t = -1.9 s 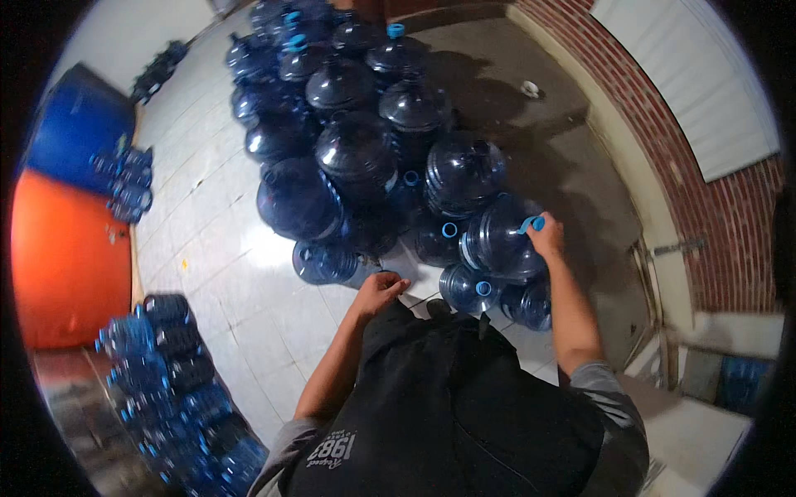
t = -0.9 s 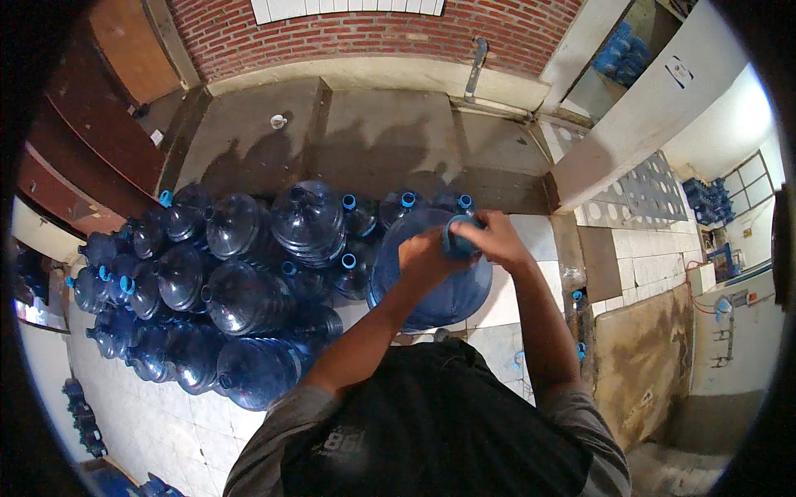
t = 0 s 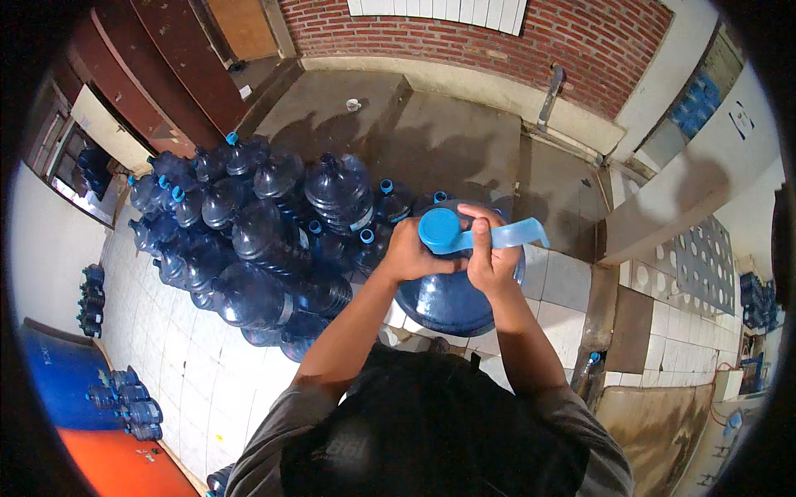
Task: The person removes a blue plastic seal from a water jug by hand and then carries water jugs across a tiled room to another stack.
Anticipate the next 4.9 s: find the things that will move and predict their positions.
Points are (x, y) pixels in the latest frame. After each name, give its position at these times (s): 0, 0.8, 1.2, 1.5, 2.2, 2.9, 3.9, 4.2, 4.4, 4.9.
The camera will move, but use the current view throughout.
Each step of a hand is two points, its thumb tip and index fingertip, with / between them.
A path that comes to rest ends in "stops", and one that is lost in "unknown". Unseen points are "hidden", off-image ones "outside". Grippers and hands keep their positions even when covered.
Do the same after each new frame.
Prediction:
blue plastic water jug: (455, 273) (417, 286) (402, 301) (413, 290) (358, 301) (307, 274) (361, 199) (505, 235) (604, 277) (690, 293)
blue plastic cap with seal strip: (443, 230) (425, 267) (413, 279) (500, 301) hidden hidden hidden hidden hidden hidden
blue plastic water jug: (338, 194) (338, 194) (338, 194) (338, 194) (338, 194) (338, 193) (490, 210) (565, 298) (591, 360) (643, 393)
left hand: (462, 264)/(460, 230) (451, 274)/(433, 258) (432, 284)/(428, 262) (430, 301)/(429, 273) (366, 306)/(359, 286) (322, 272)/(303, 263) (352, 215)/(339, 191) (489, 236)/(490, 210) (595, 260)/(600, 239) (688, 284)/(692, 272)
right hand: (484, 220)/(469, 203) (501, 276)/(468, 277) (448, 284)/(433, 287) (581, 342)/(564, 333) (510, 368)/(510, 372) (327, 174)/(335, 163) (525, 213)/(545, 220) (595, 326)/(605, 339) (622, 382)/(626, 395) (673, 405)/(673, 416)

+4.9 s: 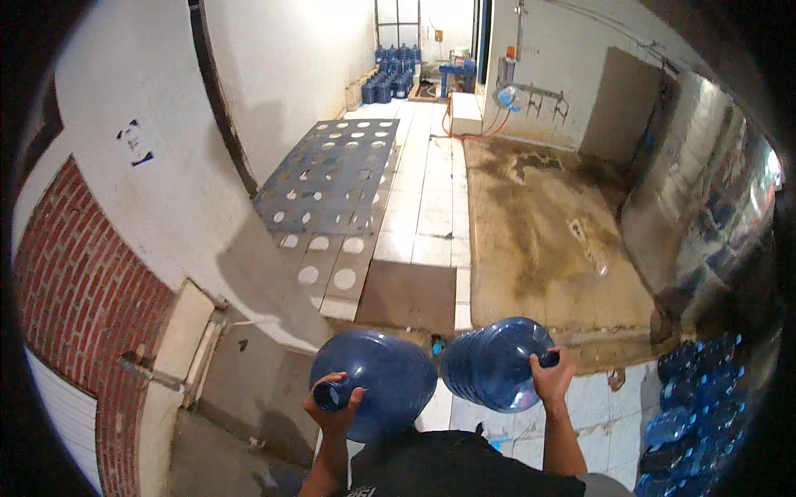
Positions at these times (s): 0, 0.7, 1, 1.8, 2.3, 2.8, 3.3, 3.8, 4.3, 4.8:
blue plastic water jug: (373, 383) (354, 185) (357, 150) (387, 97) (388, 84) (388, 75) (385, 69) (378, 71) (371, 84) (363, 96)
blue plastic water jug: (498, 364) (437, 177) (425, 137) (432, 88) (426, 77) (420, 67) (409, 60) (400, 56) (393, 75) (390, 85)
left hand: (358, 388)/(339, 379) (355, 160)/(346, 157) (355, 129)/(348, 126) (389, 82)/(385, 80) (392, 71)/(388, 70) (391, 64)/(386, 64) (387, 61)/(383, 59) (380, 63)/(376, 62) (372, 76)/(367, 76) (365, 89)/(362, 88)
right hand: (533, 357)/(549, 353) (462, 181)/(472, 178) (449, 135)/(456, 133) (445, 91)/(449, 90) (439, 78)/(442, 76) (430, 70)/(433, 69) (417, 62)/(419, 61) (406, 60)/(409, 59) (398, 80)/(398, 80) (398, 86)/(398, 86)

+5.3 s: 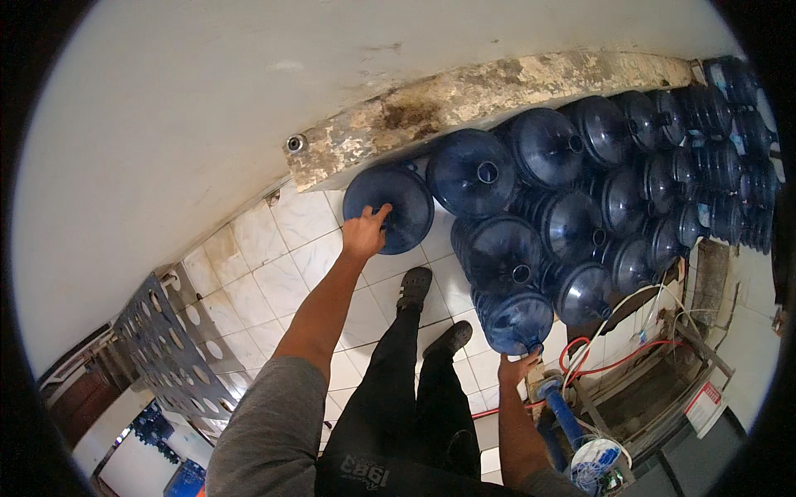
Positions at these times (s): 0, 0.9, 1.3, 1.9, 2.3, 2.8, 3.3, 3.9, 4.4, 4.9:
blue plastic water jug: (515, 318) (456, 398) (456, 398) hidden hidden hidden hidden hidden hidden hidden
left hand: (384, 232)/(388, 208) (381, 430)/(373, 419) (359, 461)/(363, 461) (337, 472)/(349, 470) (317, 484)/(328, 480) (284, 479)/(292, 478) (221, 478)/(226, 477) (232, 477)/(235, 479) (197, 469)/(201, 469) (212, 473)/(213, 473)
right hand: (505, 354)/(540, 349) (454, 369)/(456, 359) (439, 360)/(441, 351) (265, 408)/(262, 401) (224, 433)/(222, 428) (211, 436)/(211, 430) (201, 429)/(203, 426) (178, 443)/(177, 442) (180, 437)/(181, 436) (160, 445)/(160, 443)

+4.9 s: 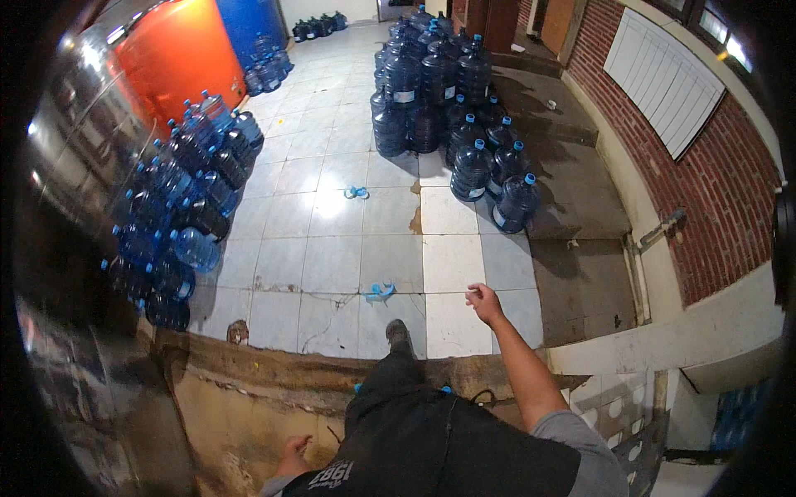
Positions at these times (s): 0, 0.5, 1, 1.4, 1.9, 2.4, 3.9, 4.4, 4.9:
dark blue capped water jug: (464, 140) (464, 140) (464, 140) (464, 140) (469, 143) (449, 153) (470, 153) stops
light blue capped water jug: (471, 171) (471, 171) (471, 171) (471, 171) (476, 174) (472, 187) (479, 185) stops
left hand: (311, 429)/(314, 440) (378, 186)/(370, 193) (353, 200)/(344, 206) (416, 142)/(407, 143) (471, 133)/(468, 129) (430, 141)/(430, 135) (419, 118)/(414, 122) (398, 71)/(391, 71) (414, 62)/(407, 59)
right hand: (466, 293)/(468, 290) (498, 335)/(494, 342) (483, 142)/(485, 146) (479, 163)/(480, 168) (470, 160)/(480, 164) (461, 175)/(474, 184) (477, 165)/(479, 172) (448, 71)/(451, 73) (446, 63)/(450, 56)

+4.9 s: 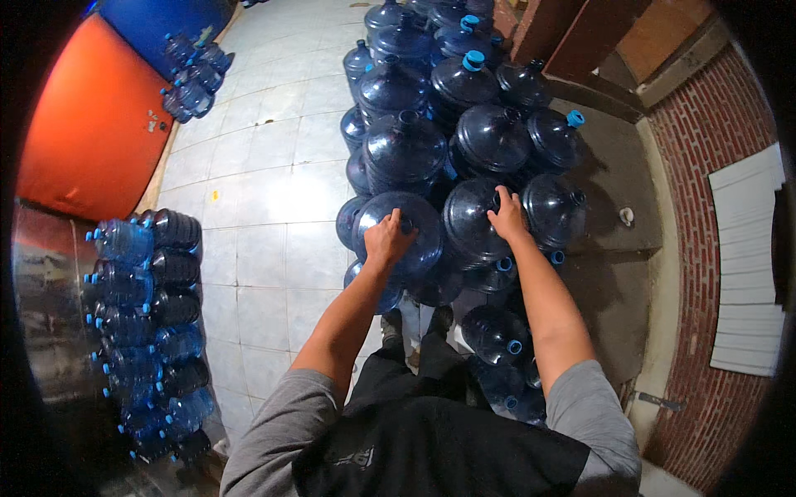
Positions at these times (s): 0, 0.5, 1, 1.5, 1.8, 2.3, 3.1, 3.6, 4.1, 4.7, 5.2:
blue plastic water jug: (398, 236) (351, 236) (409, 296) (476, 462) outside outside outside outside outside outside hidden
blue plastic water jug: (481, 219) (503, 219) (546, 370) outside outside outside outside outside outside outside outside
left hand: (415, 232)/(398, 215) (298, 176)/(277, 182) (429, 214)/(410, 189) (526, 472)/(545, 445) outside outside outside outside outside outside unknown
right hand: (488, 214)/(500, 186) (538, 192)/(567, 181) (608, 428)/(594, 449) outside outside outside outside outside outside outside unknown

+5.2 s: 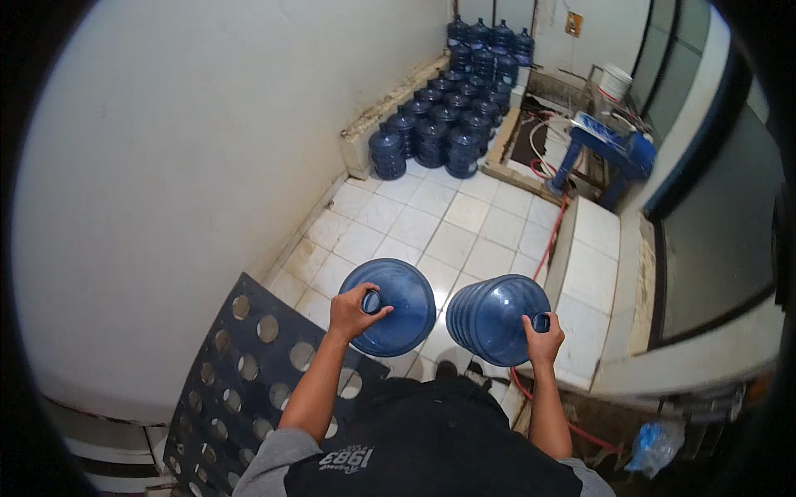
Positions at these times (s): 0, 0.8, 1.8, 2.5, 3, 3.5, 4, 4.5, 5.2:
blue plastic water jug: (388, 307) (403, 123) (420, 137) (429, 131) hidden hidden hidden hidden hidden
blue plastic water jug: (498, 319) (473, 138) (452, 150) (457, 144) hidden hidden hidden hidden hidden
left hand: (391, 306)/(375, 287) (413, 125)/(402, 120) (417, 147)/(414, 141) (413, 139)/(415, 140) (462, 197)/(465, 197) (493, 302)/(505, 301) (479, 485)/(490, 481) (491, 496)/(502, 485) outside
right hand: (526, 317)/(544, 315) (482, 138)/(495, 136) (448, 159)/(459, 158) (439, 171)/(444, 181) (361, 262)/(355, 255) (347, 282)/(343, 285) (367, 376)/(365, 373) outside outside

